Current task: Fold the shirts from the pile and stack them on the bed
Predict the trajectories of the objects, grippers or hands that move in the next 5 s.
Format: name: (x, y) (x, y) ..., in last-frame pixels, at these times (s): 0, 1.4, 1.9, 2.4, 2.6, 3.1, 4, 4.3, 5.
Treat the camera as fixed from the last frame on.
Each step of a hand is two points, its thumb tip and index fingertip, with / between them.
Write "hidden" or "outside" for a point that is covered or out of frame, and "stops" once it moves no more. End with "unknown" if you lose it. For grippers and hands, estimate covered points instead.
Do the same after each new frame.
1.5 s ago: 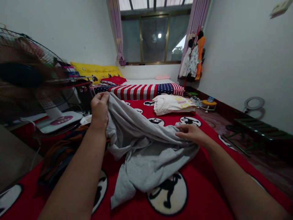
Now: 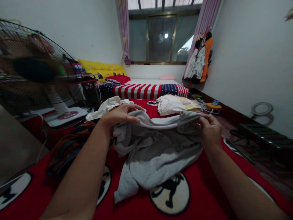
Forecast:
gray T-shirt: (156, 150) hidden (164, 126) (164, 124) (165, 122) (165, 161) (161, 162) (163, 164) (164, 157)

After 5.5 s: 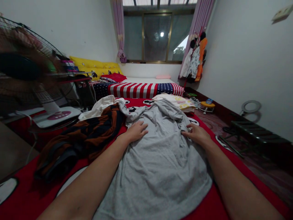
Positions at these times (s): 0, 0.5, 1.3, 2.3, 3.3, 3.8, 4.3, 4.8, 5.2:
gray T-shirt: (159, 156) (160, 156) (162, 155) (163, 153) (156, 154) (167, 152) (160, 144) (159, 147) (157, 144)
left hand: (147, 132)/(148, 127) (147, 132)/(148, 126) (141, 132)/(143, 127) (134, 135)/(135, 128) (105, 151)/(112, 151) (164, 136)/(163, 132) (167, 138)/(166, 128) stops
right hand: (183, 132)/(186, 129) (191, 124)/(191, 122) (201, 114)/(199, 115) (195, 141)/(190, 137) (201, 172)/(191, 169) (182, 122)/(181, 120) (182, 112)/(182, 116) (181, 115)/(183, 115) (156, 121)/(157, 123)

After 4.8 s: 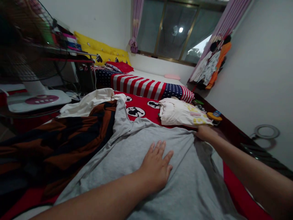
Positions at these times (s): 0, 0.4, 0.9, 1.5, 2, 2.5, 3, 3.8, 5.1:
gray T-shirt: (158, 170) (157, 171) (150, 168) (151, 169) (152, 169) (148, 173) (150, 172) (152, 175) (158, 172)
left hand: (173, 166)/(173, 151) (174, 168)/(172, 152) (135, 123)/(136, 117) (120, 102)/(116, 102) (127, 127)/(127, 122) (78, 108)/(74, 104) (142, 120)/(143, 121) (131, 135)/(131, 134) (153, 132)/(151, 122)
right hand: (194, 131)/(196, 131) (161, 135)/(162, 137) (164, 136)/(163, 138) (164, 136)/(162, 138) (164, 136)/(163, 139) (164, 136)/(163, 138) (164, 137)/(163, 139) (167, 135)/(166, 133) (185, 132)/(186, 133)

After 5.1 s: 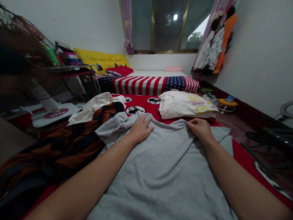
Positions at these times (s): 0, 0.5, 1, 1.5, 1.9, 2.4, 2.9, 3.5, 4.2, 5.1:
gray T-shirt: (163, 166) (161, 165) (158, 162) (165, 167) (165, 166) (171, 168) (167, 173) (168, 166) (165, 165) (159, 163)
left hand: (153, 127)/(151, 118) (147, 121)/(143, 115) (138, 111)/(138, 111) (170, 136)/(168, 126) (170, 137)/(168, 126) unknown
right hand: (187, 123)/(188, 124) (192, 122)/(192, 121) (187, 121)/(188, 121) (183, 121)/(185, 119) (200, 119)/(201, 118) (228, 134)/(234, 136) (228, 175)/(230, 175) (189, 138)/(188, 135) (188, 120)/(193, 118) (162, 129)/(160, 129)

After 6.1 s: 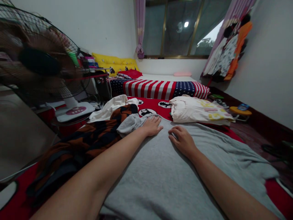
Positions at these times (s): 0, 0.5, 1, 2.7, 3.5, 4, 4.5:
gray T-shirt: (169, 166) (170, 171) (171, 169) (183, 184) (182, 181) (182, 185) (190, 174)
left hand: (162, 128)/(162, 121) (125, 126)/(128, 120) (114, 100)/(119, 104) (120, 193)/(120, 185) (109, 219)/(121, 199) outside/(119, 196) outside
right hand: (170, 135)/(168, 133) (170, 135)/(168, 134) (171, 135)/(169, 134) (167, 135)/(168, 132) (160, 128)/(161, 127) (167, 113)/(165, 102) (172, 129)/(172, 122)

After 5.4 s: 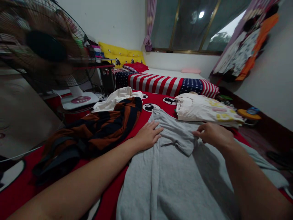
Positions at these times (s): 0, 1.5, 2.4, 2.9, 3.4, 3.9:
gray T-shirt: (185, 168) (184, 176) (184, 172) (179, 164) (176, 162) (178, 165)
left hand: (160, 136)/(163, 129) (160, 133)/(158, 122) (150, 130)/(156, 126) (152, 132)/(156, 130) (163, 136)/(166, 136) (149, 129)/(152, 129)
right hand: (193, 133)/(198, 136) (174, 144)/(176, 138) (194, 126)/(190, 123) (170, 107)/(167, 107) (167, 103)/(169, 106) (158, 110)/(159, 108)

